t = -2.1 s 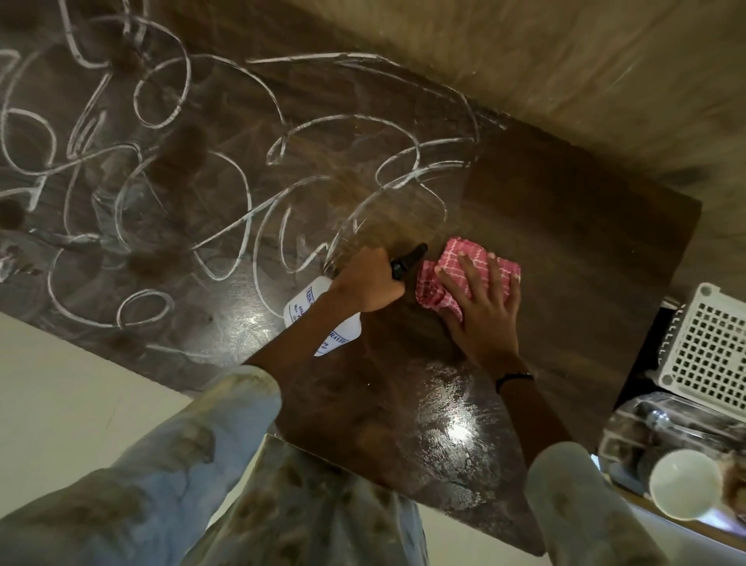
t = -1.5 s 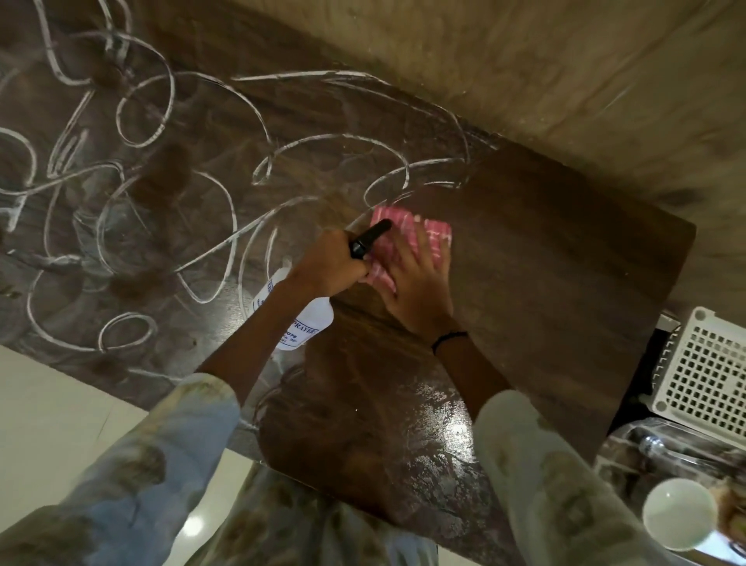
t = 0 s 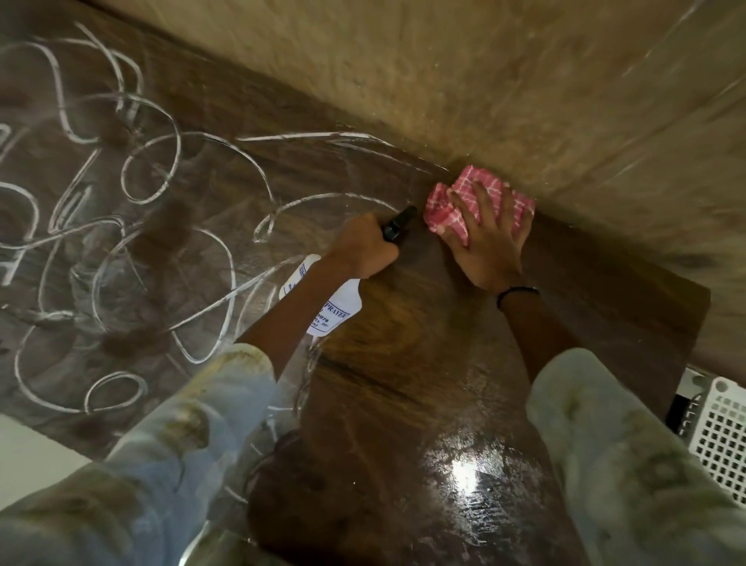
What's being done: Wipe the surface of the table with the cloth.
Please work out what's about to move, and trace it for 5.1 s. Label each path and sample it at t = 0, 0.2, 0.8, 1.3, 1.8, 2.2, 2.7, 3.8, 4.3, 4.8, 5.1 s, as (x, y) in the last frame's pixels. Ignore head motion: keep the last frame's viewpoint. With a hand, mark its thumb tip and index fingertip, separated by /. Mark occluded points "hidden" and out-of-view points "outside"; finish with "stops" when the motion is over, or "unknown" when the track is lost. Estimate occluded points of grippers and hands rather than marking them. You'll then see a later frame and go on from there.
pink checked cloth: (478, 204) (407, 201) (387, 172) (381, 155) (363, 195) (300, 239) (312, 238) (285, 298) (306, 308) (292, 339) (273, 389)
white spray bottle with black nozzle: (335, 291) (309, 286) (262, 274) (233, 288) (208, 332) (181, 349) (165, 390) (134, 459) (113, 471) (100, 527) (113, 564)
left hand: (393, 247)/(398, 235) (366, 247)/(364, 249) (316, 239)/(318, 239) (287, 252)/(291, 254) (267, 303)/(271, 302) (243, 313)/(238, 318) (227, 352)/(229, 351) (198, 413)/(201, 410) (195, 434)/(174, 443) (181, 488)/(165, 498) (185, 528)/(194, 515)
right hand: (441, 232)/(455, 194) (378, 240)/(380, 203) (357, 202)/(364, 168) (347, 175)/(364, 141) (334, 225)/(341, 190) (277, 274)/(278, 239) (277, 266)/(293, 230) (251, 328)/(261, 293) (270, 331)/(287, 296) (260, 363)/(272, 327) (249, 419)/(250, 379)

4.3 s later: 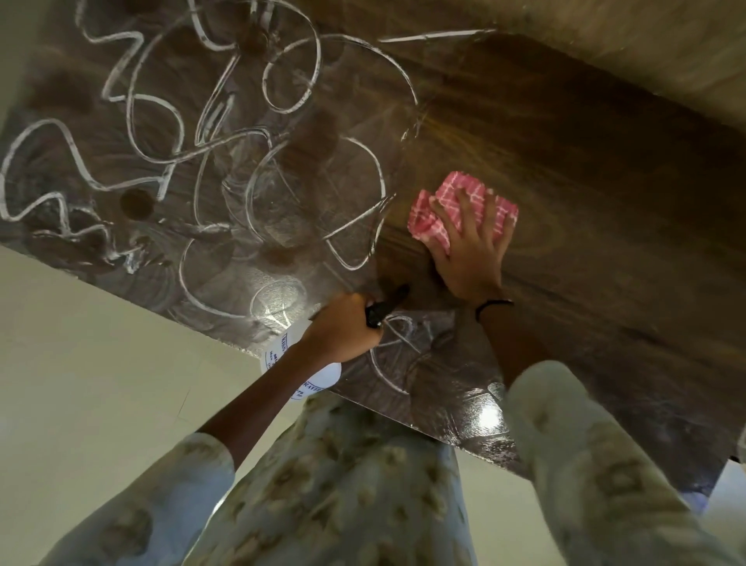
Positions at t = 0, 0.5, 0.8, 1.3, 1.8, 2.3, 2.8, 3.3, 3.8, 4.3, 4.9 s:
pink checked cloth: (462, 212) (450, 242) (432, 290) (464, 297) (389, 358) (373, 344) (396, 348) (366, 354) (313, 348) (294, 330) (373, 292)
white spray bottle with black nozzle: (316, 355) (311, 402) (318, 436) (318, 459) (297, 470) (284, 481) (264, 478) (214, 467) (178, 433) (180, 403) (236, 333)
left hand: (376, 326)/(370, 329) (368, 374)/(366, 377) (375, 407)/(378, 398) (368, 414)/(368, 414) (344, 419)/(345, 428) (332, 430)/(335, 426) (309, 423)/(308, 423) (257, 409)/(251, 420) (226, 381)/(230, 379) (244, 358)/(233, 364) (294, 298)/(290, 303)
right hand: (427, 236)/(437, 204) (419, 266)/(425, 233) (410, 318)/(407, 283) (432, 320)/(440, 283) (367, 399)/(364, 364) (352, 379)/(348, 343) (367, 379)/(374, 342) (339, 387)/(344, 349) (295, 388)/(288, 353) (268, 371)/(266, 338) (348, 322)/(351, 285)

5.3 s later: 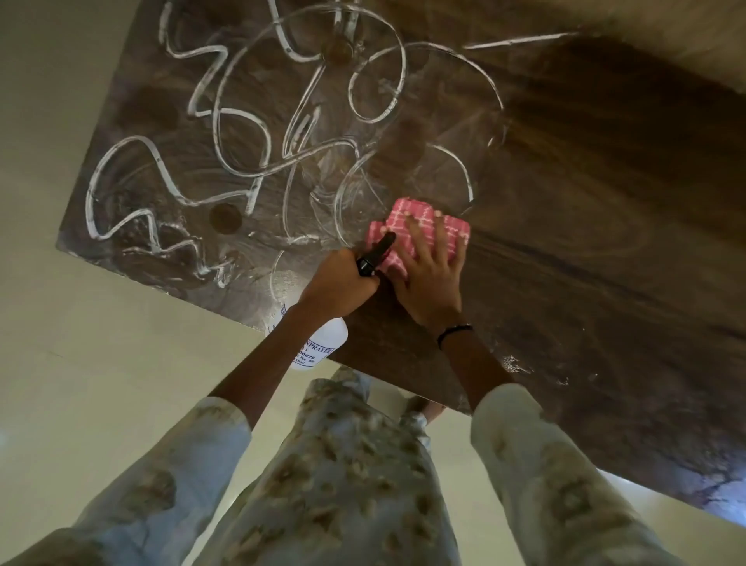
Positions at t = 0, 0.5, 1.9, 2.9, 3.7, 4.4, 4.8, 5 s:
pink checked cloth: (420, 236) (450, 213) (459, 173) (524, 131) (508, 32) (490, 50) (505, 7) outside
white spray bottle with black nozzle: (319, 322) (323, 301) (378, 225) (411, 166) (392, 128) (360, 115) (350, 92) (345, 84)
left hand: (371, 276)/(371, 281) (379, 258)/(373, 260) (430, 185)/(421, 190) (468, 133)/(466, 134) (450, 89)/(446, 92) (412, 80)/(410, 80) (396, 48)/(400, 43) (393, 43)/(396, 35)
right hand: (391, 266)/(394, 235) (418, 239)/(423, 208) (430, 210)/(429, 179) (495, 157)/(498, 125) (475, 68)/(482, 29) (465, 90)/(462, 52) (475, 42)/(480, 9) (461, 30)/outside

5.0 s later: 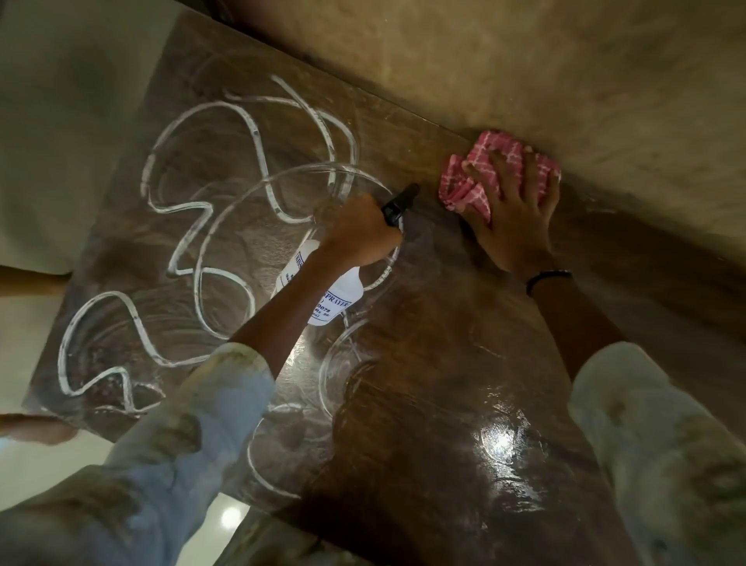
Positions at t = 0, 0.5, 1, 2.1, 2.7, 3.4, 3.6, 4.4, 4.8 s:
pink checked cloth: (498, 175) (512, 186) (464, 162) (446, 261) (345, 334) (349, 387) (379, 357) (374, 408) (279, 468)
white spray bottle with black nozzle: (332, 275) (330, 279) (311, 292) (269, 421) (230, 452) (204, 499) (211, 517) outside outside
left hand: (387, 229)/(389, 230) (384, 239)/(383, 242) (367, 251)/(364, 251) (324, 377)/(322, 378) (295, 406)/(291, 401) (260, 457)/(268, 441) (266, 477)/(275, 457) (250, 538)/(251, 531) (222, 548)/(222, 545)
right hand: (462, 206)/(472, 164) (480, 219)/(488, 183) (424, 193)/(442, 154) (411, 291)/(421, 253) (321, 375)/(317, 337) (329, 423)/(319, 386) (349, 379)/(358, 342) (343, 431)/(354, 392) (252, 513)/(252, 469)

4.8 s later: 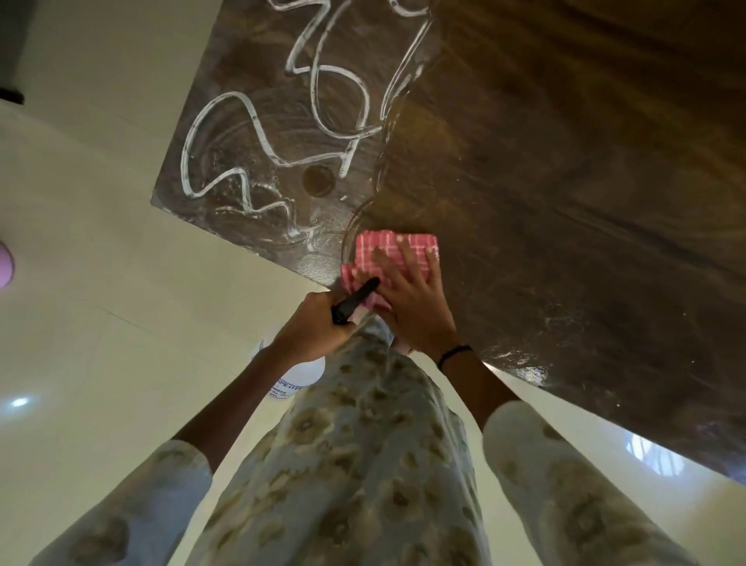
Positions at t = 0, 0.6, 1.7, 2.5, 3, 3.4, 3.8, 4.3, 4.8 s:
pink checked cloth: (392, 264) (394, 288) (366, 243) (319, 182) (387, 188) (391, 185) (360, 109) (402, 70) (444, 63)
white spray bottle with black nozzle: (298, 357) (273, 381) (212, 334) (186, 281) (227, 220) (252, 194) (241, 161) (264, 142) (307, 85)
left hand: (348, 320)/(347, 318) (319, 340)/(322, 338) (259, 298)/(252, 298) (239, 235)/(244, 238) (290, 197)/(288, 198) (314, 169)/(309, 174) (308, 132)/(301, 135) (324, 110)/(331, 109) (377, 52)/(368, 62)
right hand: (367, 304)/(364, 267) (369, 321)/(368, 284) (341, 276)/(339, 240) (288, 214)/(294, 183) (358, 215)/(366, 183) (361, 213)/(367, 175) (328, 138)/(336, 106) (365, 97)/(376, 63) (411, 95)/(413, 58)

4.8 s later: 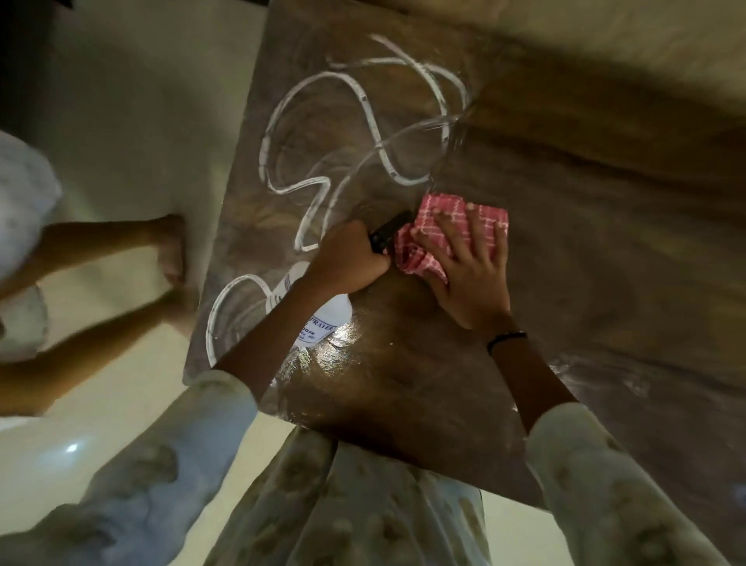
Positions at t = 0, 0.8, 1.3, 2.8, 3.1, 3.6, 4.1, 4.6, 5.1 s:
pink checked cloth: (452, 233) (406, 151) (435, 103) (420, 44) (378, 90) (378, 48) (285, 35) (286, 55) (345, 114)
white spray bottle with black nozzle: (322, 296) (318, 261) (323, 234) (271, 180) (259, 156) (238, 132) (213, 166) (203, 248) (232, 295)
left hand: (386, 253)/(377, 259) (367, 206)/(367, 204) (375, 175)/(371, 178) (312, 120)/(318, 106) (304, 91)/(301, 105) (273, 59)/(266, 62) (244, 101)/(245, 109) (236, 186)/(234, 195) (274, 253)/(275, 257)
right hand: (422, 266)/(420, 229) (376, 192)/(381, 156) (397, 141)/(405, 99) (386, 84)/(395, 41) (360, 135)/(350, 97) (351, 93)/(355, 52) (263, 84)/(267, 50) (262, 101)/(265, 60) (321, 157)/(326, 115)

